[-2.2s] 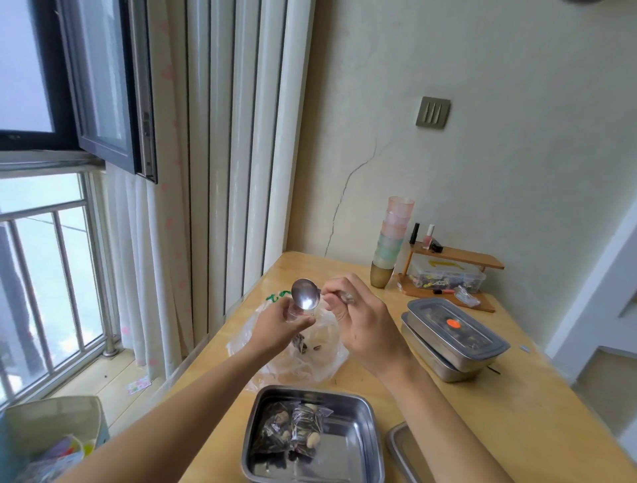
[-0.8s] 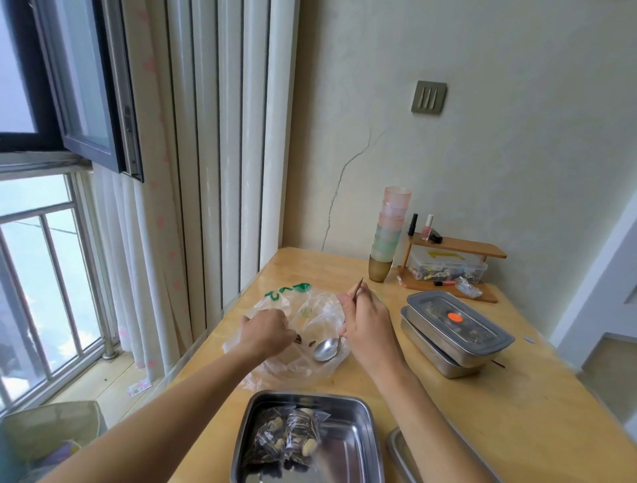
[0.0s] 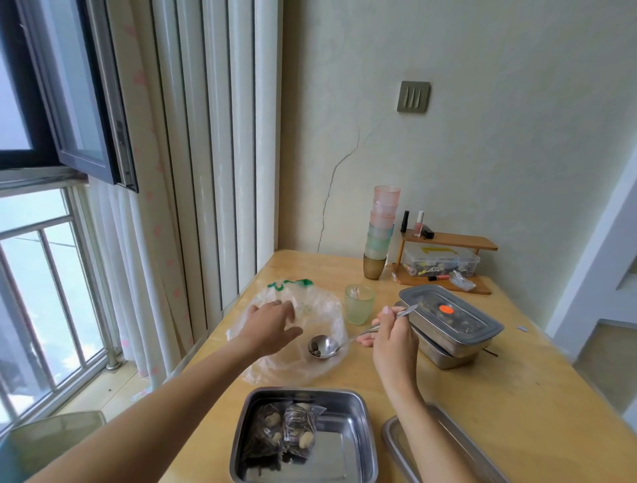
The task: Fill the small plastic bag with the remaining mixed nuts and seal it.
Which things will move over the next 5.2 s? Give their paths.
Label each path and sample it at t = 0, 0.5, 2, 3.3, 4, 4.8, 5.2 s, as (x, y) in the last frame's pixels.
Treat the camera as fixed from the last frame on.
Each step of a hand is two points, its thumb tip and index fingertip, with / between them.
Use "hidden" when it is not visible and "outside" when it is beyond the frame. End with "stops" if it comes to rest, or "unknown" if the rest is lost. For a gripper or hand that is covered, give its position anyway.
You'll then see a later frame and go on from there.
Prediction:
steel ladle spoon: (350, 340) (337, 316) (329, 344) (306, 327) stops
small clear zip bag with red strip: hidden (277, 314) (282, 326) (310, 332) (312, 328) (307, 339) (306, 334)
bunch of dark sunflower seeds: (317, 348) (305, 324) (288, 339) hidden (310, 345) (305, 354) (304, 349)
left hand: (302, 323)/(292, 316) (289, 322)/(274, 296) (297, 319)/(281, 295) (325, 350)/(311, 327) (310, 328)/(309, 330) (313, 324)/(314, 330) (306, 317)/(309, 321)
right hand: (388, 308)/(376, 322) (379, 284)/(366, 297) (373, 338)/(360, 357) (323, 324)/(330, 334) (327, 315)/(329, 324) (318, 327)/(321, 322) (323, 322)/(322, 325)

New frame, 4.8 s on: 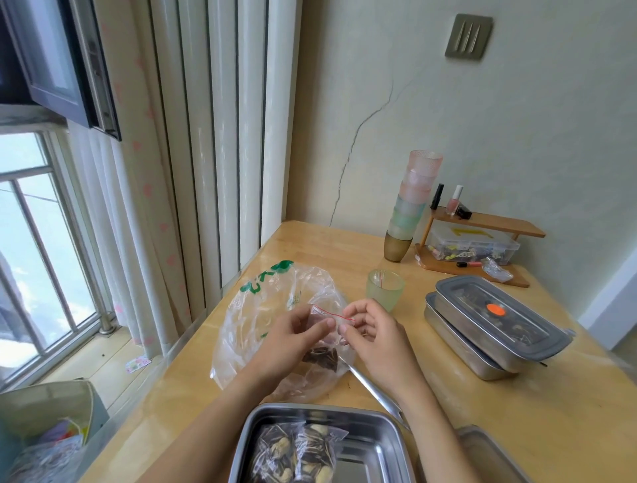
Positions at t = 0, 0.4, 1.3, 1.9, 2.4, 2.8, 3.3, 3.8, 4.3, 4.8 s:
left hand: (334, 320)/(332, 326) (324, 312)/(328, 315) (329, 318)/(332, 318) (333, 322)/(329, 325) (329, 317)/(328, 319) (333, 318)/(332, 321) (329, 322)/(328, 323) (328, 318)/(331, 317) (325, 315)/(332, 314) (321, 309)/(330, 312)

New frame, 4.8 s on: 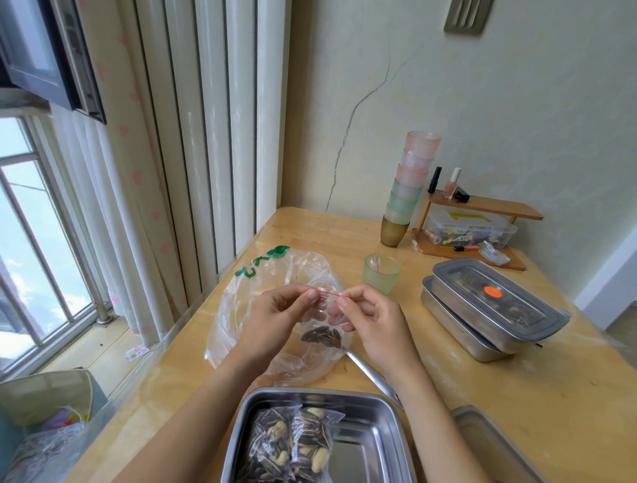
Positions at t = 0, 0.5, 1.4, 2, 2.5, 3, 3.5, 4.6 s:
small clear zip bag with red strip: (323, 318) (319, 315) (324, 303) (327, 320) (324, 316) (320, 311) (336, 310) (362, 461)
bunch of dark sunflower seeds: (322, 337) (318, 324) (324, 308) (327, 321) (324, 319) (320, 312) (337, 310) hidden
left hand: (316, 294)/(325, 296) (316, 301)/(303, 281) (321, 311)/(322, 276) (316, 317)/(323, 300) (316, 305)/(321, 299) (330, 322)/(317, 308) (325, 311)/(317, 312) (316, 435)/(319, 421)
right hand: (340, 300)/(337, 305) (338, 301)/(335, 292) (338, 304)/(338, 280) (338, 322)/(333, 308) (319, 329)/(326, 306) (332, 318)/(332, 294) (348, 310)/(343, 306) (349, 427)/(347, 421)

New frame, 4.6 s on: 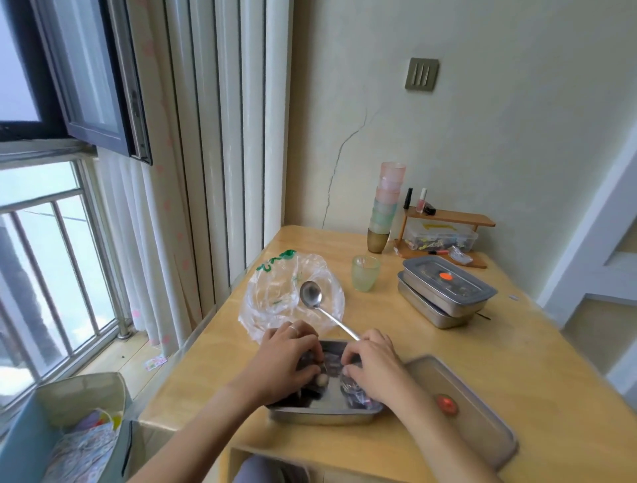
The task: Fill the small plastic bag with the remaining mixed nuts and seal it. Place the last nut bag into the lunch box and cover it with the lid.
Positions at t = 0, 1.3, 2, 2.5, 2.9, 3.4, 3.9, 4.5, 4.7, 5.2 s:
small clear zip bag with red strip: (351, 386) (361, 401) hidden hidden hidden hidden hidden hidden hidden hidden
steel lunch box: (323, 388) (323, 388) (323, 388) (323, 388) (323, 388) (323, 388) (323, 388) (409, 289) (443, 269) (441, 277)
gray translucent lid with orange valve: (454, 410) (348, 353) (319, 365) (323, 363) (324, 369) (319, 376) (321, 376) (404, 274) (439, 258) (436, 272)
left hand: (319, 365)/(322, 357) (322, 318)/(318, 324) (290, 341)/(291, 325) (335, 405)/(313, 324) (328, 419)/(314, 331) (332, 374)/(314, 330) (329, 368)/(289, 322) (383, 248)/(373, 222) (425, 232)/(409, 227) (427, 243)/(420, 255)
right hand: (342, 364)/(341, 361) (351, 310)/(347, 320) (350, 342)/(355, 333) (342, 342)/(345, 332) (336, 349)/(343, 336) (328, 357)/(344, 330) (337, 356)/(358, 333) (460, 287)/(463, 266) (482, 266)/(499, 256) (479, 265)/(471, 284)

